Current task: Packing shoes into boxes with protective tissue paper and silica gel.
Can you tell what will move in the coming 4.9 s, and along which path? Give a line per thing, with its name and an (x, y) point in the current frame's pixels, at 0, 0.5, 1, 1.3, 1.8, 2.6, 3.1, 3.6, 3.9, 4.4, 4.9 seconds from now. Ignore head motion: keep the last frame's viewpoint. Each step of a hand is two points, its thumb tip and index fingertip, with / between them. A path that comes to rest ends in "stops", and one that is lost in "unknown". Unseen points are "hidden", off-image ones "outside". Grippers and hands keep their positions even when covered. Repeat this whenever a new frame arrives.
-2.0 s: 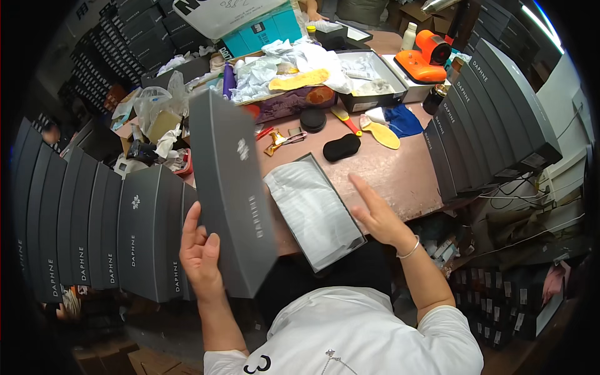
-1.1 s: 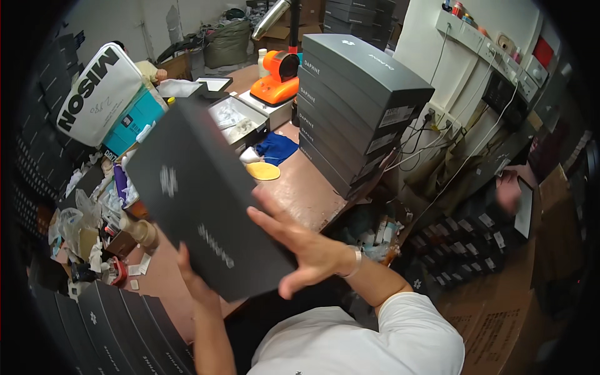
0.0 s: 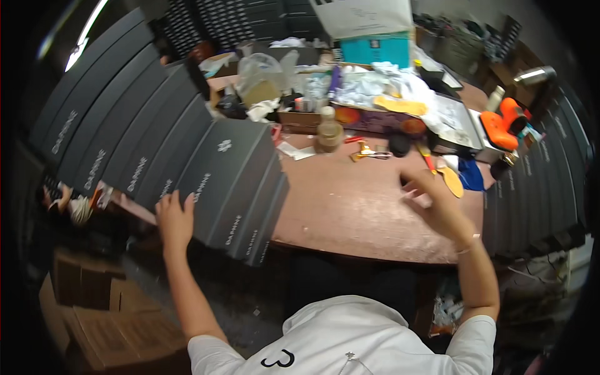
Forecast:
gray DAPHNE shoebox lid: (216, 176) (324, 196) (363, 193) (313, 198) (322, 201) stops
gray shoebox base: (248, 202) (314, 206) (379, 209) (379, 209) (379, 209) (379, 209) (379, 209) (379, 209) (379, 209) (379, 209) (398, 209)
silica gel packet: hidden hidden hidden (367, 202) (367, 202) (314, 215) (326, 224) (345, 231) (354, 223) hidden hidden
white ribbed foam sheet: hidden hidden (386, 200) (386, 200) (375, 210) (315, 206) (329, 201) (326, 209) (326, 207) (332, 201) (377, 215)
white ribbed foam sheet: hidden hidden hidden hidden hidden hidden (378, 205) (375, 195) (405, 204) (415, 221) (424, 210)
black pointed high-heel shoe: hidden hidden hidden hidden hidden hidden hidden (402, 190) (402, 190) (402, 190) (410, 203)
white translucent shoe bag: hidden hidden hidden hidden hidden hidden (367, 188) (367, 188) (367, 188) (367, 188) (393, 211)
black pointed high-heel shoe: hidden hidden hidden hidden hidden (370, 205) (424, 204) (444, 214) stops
white translucent shoe bag: hidden hidden hidden hidden hidden (368, 205) (423, 207) (444, 214) stops
left hand: (190, 197)/(175, 191) (308, 246)/(287, 222) (314, 228)/(298, 210) (288, 225)/(275, 204) (373, 240)/(371, 212) (314, 214)/(323, 216) (332, 220)/(335, 215) (353, 231)/(352, 228) (357, 228)/(352, 228) (339, 217)/(332, 205) (353, 211)/(352, 197)
right hand: (404, 204)/(403, 173) (359, 254)/(359, 219) (368, 236)/(369, 229) (379, 246)/(377, 223) (399, 237)/(398, 240) (348, 244)/(351, 234) (420, 229)/(424, 224) (374, 220)/(377, 211) (413, 221)/(414, 217) (362, 261)/(362, 236) (410, 226)/(414, 208)

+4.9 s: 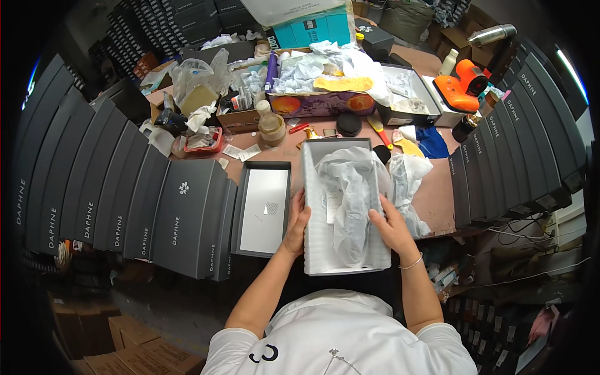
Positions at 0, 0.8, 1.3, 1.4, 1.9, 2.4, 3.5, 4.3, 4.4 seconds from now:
gray shoebox base: (345, 206) (321, 201) stops
white ribbed foam sheet: (317, 220) (296, 175) stops
white ribbed foam sheet: (382, 197) (348, 197) stops
black pointed high-heel shoe: (351, 204) (316, 203) (283, 211) (302, 213) (288, 212) (306, 214) (308, 239) (303, 230) (305, 229)
white translucent shoe bag: (350, 202) (328, 206) (292, 208) (303, 209) (302, 208) (284, 196) (259, 200) stops
left hand: (306, 207)/(306, 190) (295, 220)/(301, 211) (297, 210)/(300, 200) (303, 209)/(312, 202) (276, 214)/(294, 200) (207, 143)/(223, 145) (281, 228)/(311, 223) (276, 243)/(297, 232) (278, 245)/(298, 235)
right hand: (372, 213)/(374, 193) (337, 183)/(339, 159) (330, 241)/(330, 224) (335, 233)/(332, 217) (309, 261)/(308, 228) (337, 252)/(323, 220) (312, 233)/(302, 217) (293, 245)/(299, 218) (298, 249)/(305, 222)

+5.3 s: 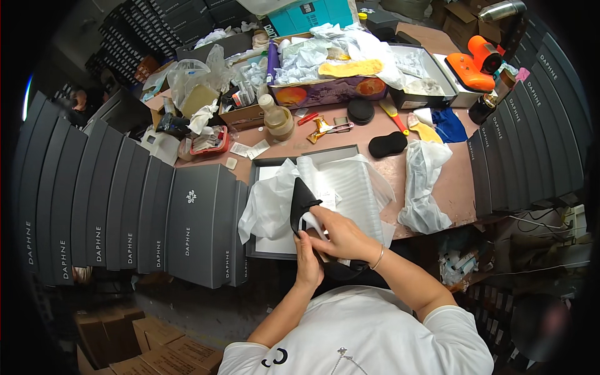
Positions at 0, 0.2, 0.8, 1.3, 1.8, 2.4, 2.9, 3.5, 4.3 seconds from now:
black pointed high-heel shoe: (316, 232) (315, 230) (309, 243) (312, 243) (309, 244) (303, 260) (324, 269) (320, 270) (326, 278)
crumpled tissue wad: (313, 230) (319, 232) (324, 176) stops
white curved toe-shaping insert: (309, 220) (313, 218) (325, 211) stops
white triangular foam toe pad: hidden hidden hidden (308, 230) (330, 196) stops
left hand: (293, 233)/(315, 223) (290, 230)/(313, 223) (283, 239)/(307, 228) (284, 236)/(311, 235) (278, 245)/(301, 226) (273, 216)/(282, 214) (294, 234)/(314, 233) (288, 230)/(299, 223) (296, 237)/(310, 229)
right hand: (311, 241)/(312, 211) (311, 248)/(312, 222) (307, 235)/(310, 232) (318, 242)/(321, 238) (284, 239)/(278, 230) (278, 261)/(292, 250) (313, 284)/(318, 276) (292, 243)/(291, 226) (308, 251)/(300, 237)

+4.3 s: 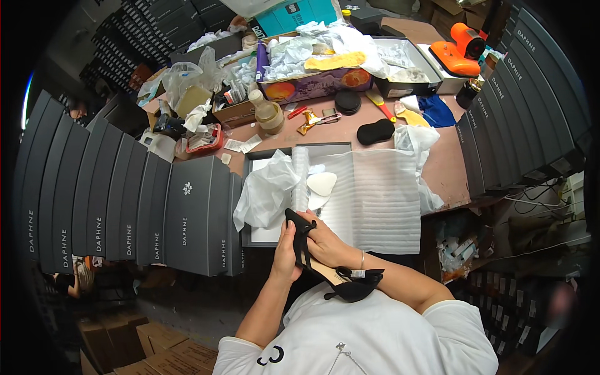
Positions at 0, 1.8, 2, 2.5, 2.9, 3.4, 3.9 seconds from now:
white ribbed foam sheet: (384, 202) (384, 202) (384, 202) (382, 199) (359, 186) (362, 181) (362, 181)
black pointed high-heel shoe: (321, 262) (313, 264) (317, 265) (314, 259) (293, 223) (284, 218) (281, 240)
white triangular foam toe pad: (322, 184) (322, 184) (322, 184) (322, 184) (322, 184) (310, 187) (273, 232)
left hand: (288, 221)/(302, 214) (281, 225)/(292, 216) (285, 225)/(293, 213) (301, 256)/(317, 244) (277, 218)/(304, 211) (266, 218)/(288, 209) (276, 235)/(286, 233)
right hand: (301, 237)/(293, 224) (293, 244)/(291, 223) (299, 246)/(296, 232) (351, 214)/(358, 181) (341, 187)/(348, 155) (323, 193)/(323, 190) (316, 189)/(316, 181)

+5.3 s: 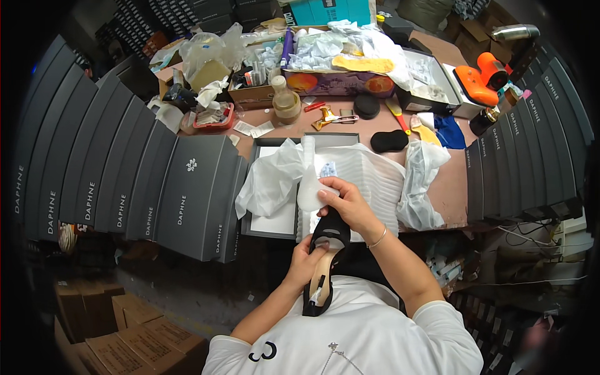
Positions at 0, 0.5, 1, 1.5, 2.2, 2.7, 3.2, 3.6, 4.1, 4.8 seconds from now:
black pointed high-heel shoe: (324, 258) (320, 245) (298, 222) (306, 225) (294, 217) (308, 226) (291, 193) (268, 178) stops
black pointed high-heel shoe: (421, 186) (421, 186) (421, 186) (421, 186) (421, 186) (421, 186) (421, 186) (443, 191) (328, 173) (312, 218)
white translucent shoe bag: (421, 186) (421, 186) (421, 186) (421, 186) (421, 186) (421, 186) (421, 186) (443, 191) (325, 180) (294, 229)
crumpled tissue wad: (327, 171) (327, 171) (327, 171) (327, 171) (320, 196) (307, 210) (284, 180) hidden hidden hidden
white curved toe-shaping insert: (311, 190) (312, 228) (309, 223) (305, 218) (291, 205) (285, 190) (280, 175) hidden hidden hidden
left hand: (326, 242)/(328, 237) (312, 234)/(313, 227) (298, 224)/(294, 212) (306, 224)/(304, 217) (279, 216)/(291, 213) (297, 220)/(302, 214) (273, 200)/(260, 188) (340, 218)/(324, 186) (301, 215)/(300, 197) (239, 199)/(263, 194)
right hand: (321, 191)/(316, 187) (316, 216)/(311, 201) (302, 222)/(284, 199) (311, 211)/(304, 200) (316, 201)/(317, 187) (309, 221)/(310, 197) (355, 196)/(373, 158) (443, 201)/(439, 203) (351, 207)/(353, 181) (345, 226)/(341, 199)

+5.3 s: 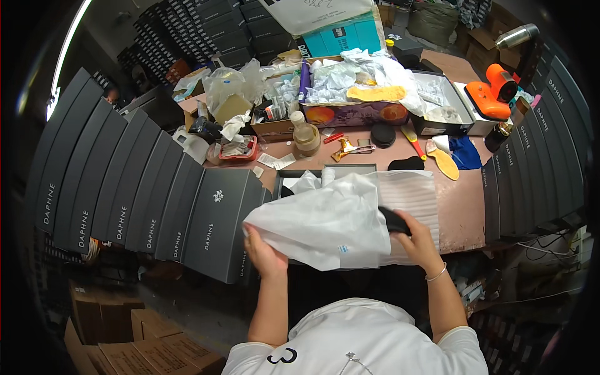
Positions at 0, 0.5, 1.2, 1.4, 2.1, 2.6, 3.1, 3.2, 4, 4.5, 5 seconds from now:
black pointed high-heel shoe: (356, 223) (395, 184) (322, 245) (324, 242) (329, 229) (313, 242) (327, 245) (325, 242) (319, 233) (314, 249) (357, 272)
white translucent shoe bag: (323, 225) (353, 220) (356, 196) stops
crumpled tissue wad: hidden hidden (321, 240) (327, 252) (349, 213) hidden hidden hidden hidden hidden hidden
white curved toe-shaping insert: hidden hidden hidden hidden hidden (312, 229) (349, 203) stops
white triangular foam toe pad: hidden hidden hidden hidden hidden hidden hidden (326, 235) (353, 202) stops
left hand: (245, 222)/(260, 212) (330, 213)/(333, 203) (306, 245)/(336, 237) (298, 240)/(327, 236) (308, 225)/(324, 218) (290, 232)/(319, 227) (309, 240)/(330, 232) (306, 237)/(326, 229) (285, 224)/(316, 214) (284, 216)/(302, 219) (326, 226)/(338, 224)
right hand: (395, 233)/(397, 214) (430, 204)/(429, 190) (323, 255)/(326, 231) (321, 267)/(327, 238) (337, 231)/(337, 218) (328, 233)/(326, 227) (329, 244)/(332, 241) (334, 249)/(336, 246) (303, 261)/(318, 238) (289, 253)/(309, 254) (335, 291)/(343, 273)

